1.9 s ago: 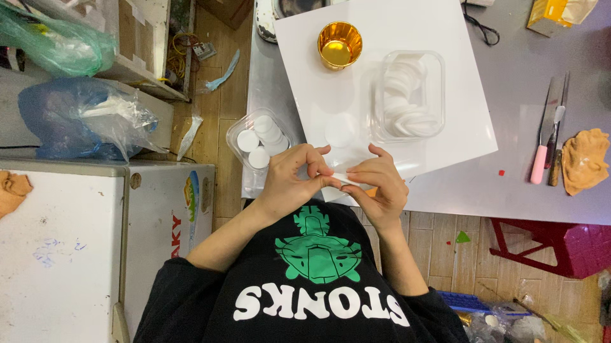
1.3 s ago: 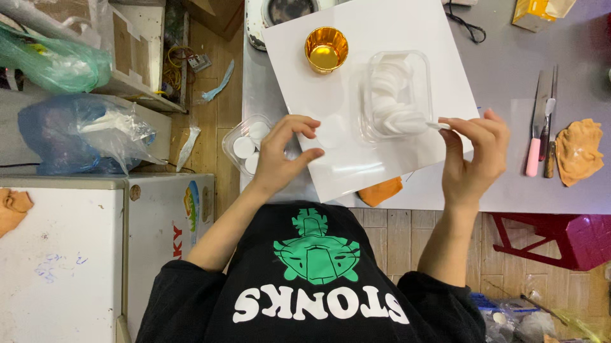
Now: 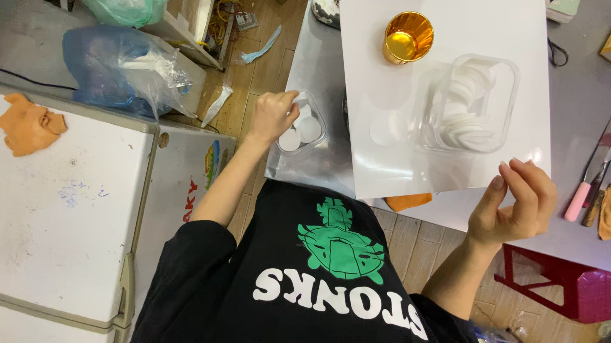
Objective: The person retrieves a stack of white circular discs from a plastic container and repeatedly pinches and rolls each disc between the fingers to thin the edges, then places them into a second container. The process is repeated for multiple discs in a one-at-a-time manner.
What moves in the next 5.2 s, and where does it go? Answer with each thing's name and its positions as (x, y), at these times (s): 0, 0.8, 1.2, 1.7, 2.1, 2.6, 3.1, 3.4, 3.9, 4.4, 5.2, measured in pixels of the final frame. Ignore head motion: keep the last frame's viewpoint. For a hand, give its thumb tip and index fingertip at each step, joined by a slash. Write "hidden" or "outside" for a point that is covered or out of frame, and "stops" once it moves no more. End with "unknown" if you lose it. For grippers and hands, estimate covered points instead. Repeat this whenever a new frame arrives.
stack of white round discs: (300, 100) (406, 125) (411, 122) (441, 107) stops
white round disc: hidden hidden (402, 118) (400, 117) (416, 158) (407, 169) (399, 181) (398, 181) (409, 159) (411, 171) (407, 185)
left hand: (303, 98)/(302, 89) (392, 147)/(403, 100) (396, 137)/(407, 91) (394, 136)/(404, 96) (409, 173)/(414, 149) (401, 176)/(390, 171) (394, 195)/(390, 184) (397, 192)/(395, 182) (400, 163)/(403, 152) (406, 182)/(407, 169) (404, 201)/(409, 183)
right hand: (500, 170)/(504, 168) (483, 185)/(485, 182) (472, 179)/(476, 176) (445, 175)/(449, 172) (420, 169)/(418, 161) (424, 183)/(401, 161) (414, 190)/(396, 167) (416, 186)/(398, 167) (395, 170)/(400, 158) (433, 176)/(396, 157) (423, 197)/(402, 171)

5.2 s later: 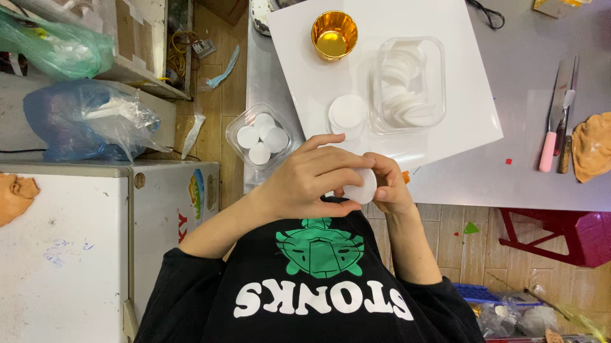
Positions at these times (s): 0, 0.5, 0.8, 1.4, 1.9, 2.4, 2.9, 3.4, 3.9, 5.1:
white round disc: (360, 185) (360, 182) (358, 170) (360, 156) (359, 162) (344, 167) (343, 154) (356, 155) (356, 156) (372, 149)
left hand: (356, 202)/(354, 185) (355, 198)/(350, 184) (351, 186)/(344, 166) (344, 160)/(339, 148) (343, 167)/(336, 151) (350, 179)/(356, 150) (347, 160)/(353, 135) (350, 150)/(344, 148) (349, 148)/(341, 139) (355, 148)/(331, 132)
right hand: (380, 192)/(359, 170) (379, 190)/(358, 167) (368, 184)/(362, 153) (353, 167)/(356, 157) (350, 173)/(353, 164) (344, 177)/(350, 174) (347, 159)/(352, 159) (354, 154)/(360, 153) (352, 156)/(360, 152) (383, 145)/(383, 141)

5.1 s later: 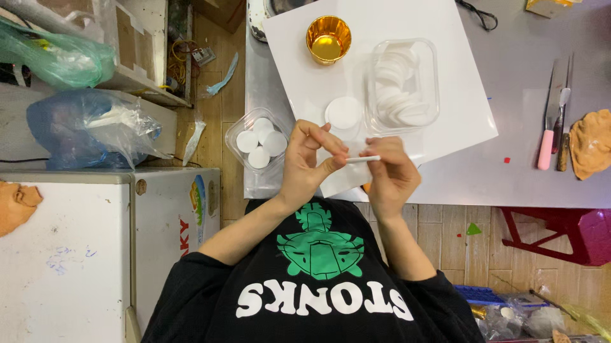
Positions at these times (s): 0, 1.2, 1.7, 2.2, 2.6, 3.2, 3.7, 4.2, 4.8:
white round disc: hidden (344, 118) (343, 120) (367, 158) (365, 182) (357, 181) (357, 179) (363, 167) (364, 159)
left hand: (345, 159)/(322, 144) (349, 136)/(340, 96) (348, 139)/(343, 100) (355, 170)/(344, 147) (355, 196)/(348, 190) (354, 192)/(348, 185) (356, 190)/(350, 182) (352, 175)/(345, 164) (345, 162)/(338, 159)
right hand: (373, 155)/(373, 151) (440, 135)/(441, 130) (407, 148)/(408, 143) (378, 158)/(378, 153) (390, 180)/(372, 165) (375, 192)/(367, 165) (379, 189)/(366, 162) (361, 178)/(363, 164) (358, 168)/(360, 160)

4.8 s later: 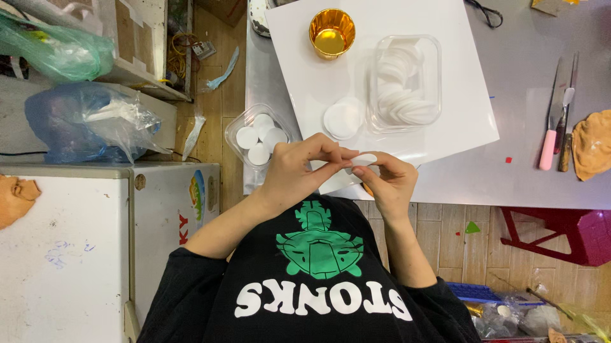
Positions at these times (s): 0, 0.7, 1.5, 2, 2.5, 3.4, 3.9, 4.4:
white round disc: (363, 159) (343, 162) (353, 160) (351, 163) (421, 125) hidden hidden hidden
white round disc: hidden hidden hidden hidden hidden (344, 115) (359, 147) (356, 154)
left hand: (344, 162)/(337, 158) (348, 162)/(348, 151) (343, 157)/(341, 155) (345, 164)/(329, 154) (350, 157)/(341, 138) (346, 133)/(330, 92) (359, 170)/(353, 128) (351, 163)/(337, 160)
right hand: (358, 168)/(359, 159) (344, 166)/(350, 160) (357, 153)/(359, 157) (359, 163)/(366, 163) (423, 130)/(428, 126) (430, 131)/(440, 117) (383, 148)/(372, 152) (380, 161)/(374, 155)

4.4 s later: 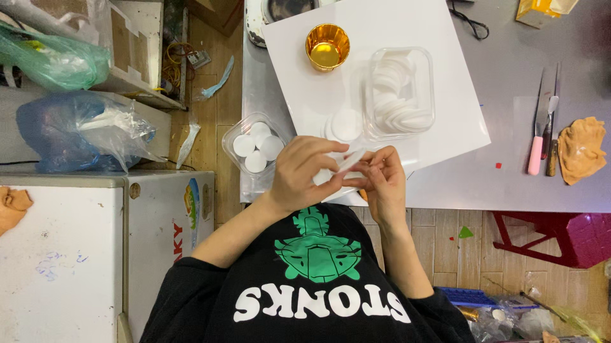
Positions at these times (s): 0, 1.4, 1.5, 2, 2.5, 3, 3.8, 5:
white round disc: (351, 161) (355, 178) (355, 176) (356, 164) (358, 163) (342, 172) (340, 165) (412, 115)
left hand: (346, 169)/(333, 167) (349, 193)/(342, 181) (346, 192)/(340, 175) (343, 170)/(334, 152) (341, 168)/(327, 152) (344, 180)/(349, 154) (335, 165)/(330, 156) (351, 145)/(340, 97)
right hand: (374, 167)/(369, 162) (377, 188)/(367, 164) (369, 188)/(367, 160) (354, 176)/(357, 164) (354, 173)/(356, 166) (344, 178)/(352, 178) (342, 167)/(347, 163) (436, 116)/(431, 113)

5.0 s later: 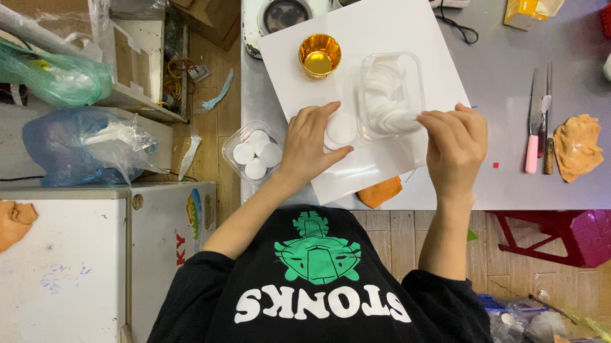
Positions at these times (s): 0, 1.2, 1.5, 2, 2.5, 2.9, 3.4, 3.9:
white round disc: hidden (337, 129) (356, 164) (357, 180) (348, 193) (365, 188) stops
left hand: (348, 150)/(336, 103) (344, 148)/(334, 111) (360, 180)/(350, 152) (347, 189)/(337, 187) (342, 211)/(334, 200) (346, 157)/(336, 111) (347, 153)/(339, 102) (349, 154)/(340, 106)
right hand: (429, 119)/(423, 116) (417, 129)/(422, 125) (372, 165)/(371, 163) (380, 185)/(358, 168) (363, 201)/(352, 182) (379, 193)/(366, 181) (380, 193)/(365, 183) (378, 189)/(363, 179)

